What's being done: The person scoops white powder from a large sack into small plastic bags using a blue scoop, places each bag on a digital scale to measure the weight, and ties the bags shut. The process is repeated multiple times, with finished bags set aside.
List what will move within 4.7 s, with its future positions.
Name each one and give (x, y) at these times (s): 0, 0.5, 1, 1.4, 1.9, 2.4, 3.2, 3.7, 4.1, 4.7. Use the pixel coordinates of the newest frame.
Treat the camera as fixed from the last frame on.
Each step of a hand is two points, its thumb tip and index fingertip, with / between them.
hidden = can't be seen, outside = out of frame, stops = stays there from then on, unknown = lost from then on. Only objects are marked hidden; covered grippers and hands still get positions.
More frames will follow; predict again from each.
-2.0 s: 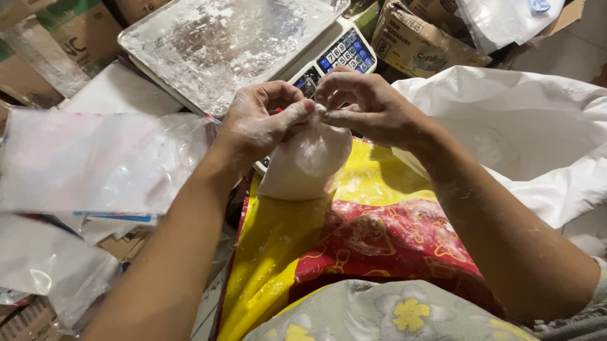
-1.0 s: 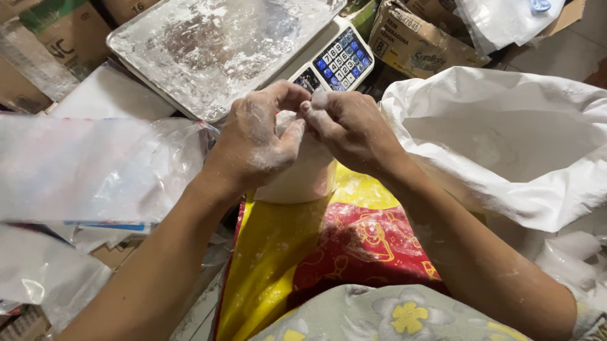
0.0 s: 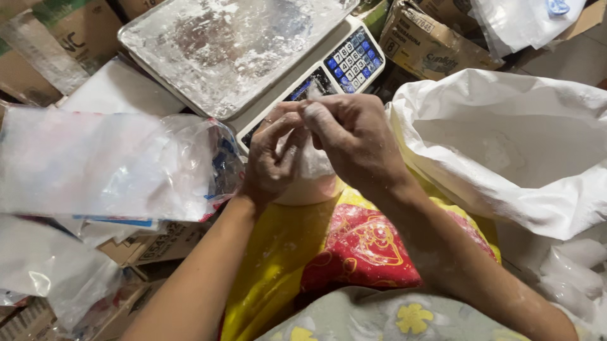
small tied plastic bag of white powder: (308, 166) (315, 151) (343, 144) (477, 133) (606, 230) (548, 323) outside stops
left hand: (300, 132)/(312, 121) (307, 180)/(288, 120) (345, 194)/(331, 114) (507, 152)/(487, 98) outside outside/(557, 287) (577, 332)/(573, 326) (572, 325)/(564, 314) (565, 313)/(569, 302) (475, 123)/(457, 92)
right hand: (306, 106)/(290, 121) (325, 184)/(339, 108) (350, 192)/(359, 135) (503, 164)/(513, 128) outside outside/(568, 332) outside outside outside outside

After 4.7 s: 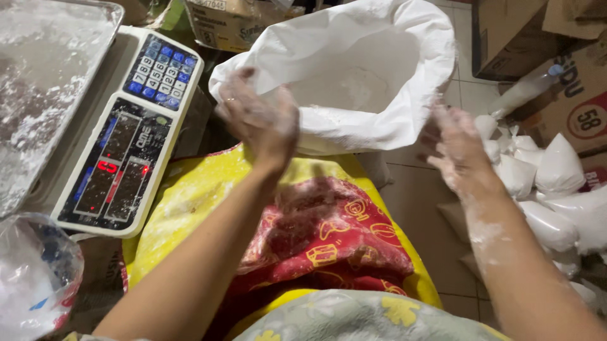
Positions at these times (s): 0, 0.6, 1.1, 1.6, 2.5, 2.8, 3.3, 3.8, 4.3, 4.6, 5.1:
large white sack of powder: (341, 83) (341, 70) (351, 56) (346, 67) (343, 60) (351, 68) (354, 59) (348, 51) (335, 81) (348, 76) (344, 78)
left hand: (283, 95)/(251, 75) (242, 58)/(223, 61) (261, 29)/(204, 19) (269, 45)/(240, 50) (269, 7)/(255, 22) (272, 23)/(266, 29) (268, 31)/(217, 9) (251, 27)/(266, 35) (211, 34)/(235, 42) (259, 45)/(228, 34) (268, 38)/(270, 47)
right hand: (435, 106)/(449, 112) (430, 81)/(465, 53) (436, 17)/outside (403, 34)/(436, 22) outside (424, 16)/(424, 19) (457, 13)/outside (450, 24)/(431, 31) (471, 92)/(451, 93) (446, 63)/(460, 59) (419, 52)/(436, 56)

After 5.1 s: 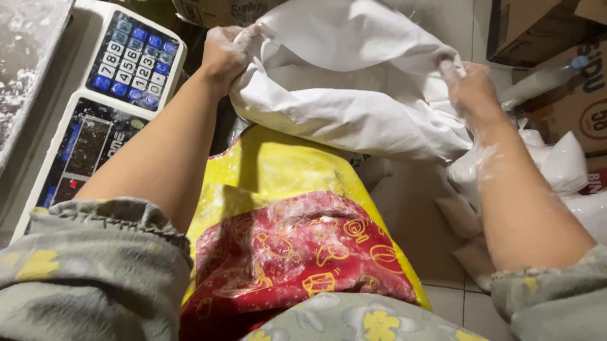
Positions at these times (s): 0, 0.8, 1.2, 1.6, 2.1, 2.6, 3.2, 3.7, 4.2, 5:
large white sack of powder: (349, 87) (350, 89) (355, 92) (351, 89) (328, 100) (335, 96) (349, 111) (365, 108) (380, 107) (357, 116)
left hand: (258, 30)/(260, 40) (238, 37)/(244, 55) (247, 94)/(239, 104) (242, 73)/(251, 69) (230, 72)/(240, 72) (238, 61)/(223, 57) (272, 72)/(266, 74) (249, 71)/(258, 100) (309, 102)/(285, 62) (255, 28)/(257, 44)
right hand: (439, 59)/(458, 62) (504, 43)/(489, 57) (450, 102)/(442, 137) (431, 127)/(411, 109) (417, 160)/(384, 142) (458, 48)/(478, 16) (405, 46)/(405, 51) (464, 66)/(458, 70) (448, 73)/(434, 76) (482, 159)/(456, 141)

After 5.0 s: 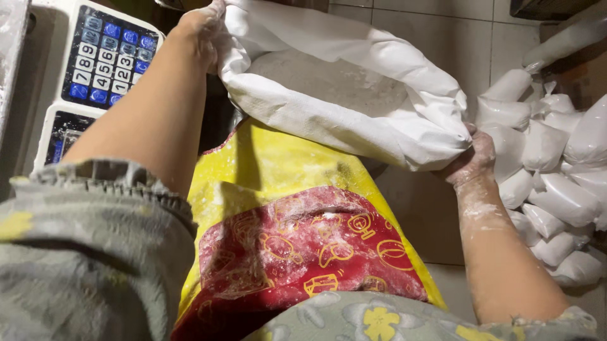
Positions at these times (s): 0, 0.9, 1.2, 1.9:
large white sack of powder: (341, 87) (326, 65) stops
left hand: (228, 1)/(233, 19) (311, 92)/(310, 68) (319, 110)/(307, 134) (181, 255)/(181, 232)
right hand: (469, 120)/(442, 105) (361, 23)/(359, 5) (361, 7)/(359, 45) (201, 144)/(192, 128)

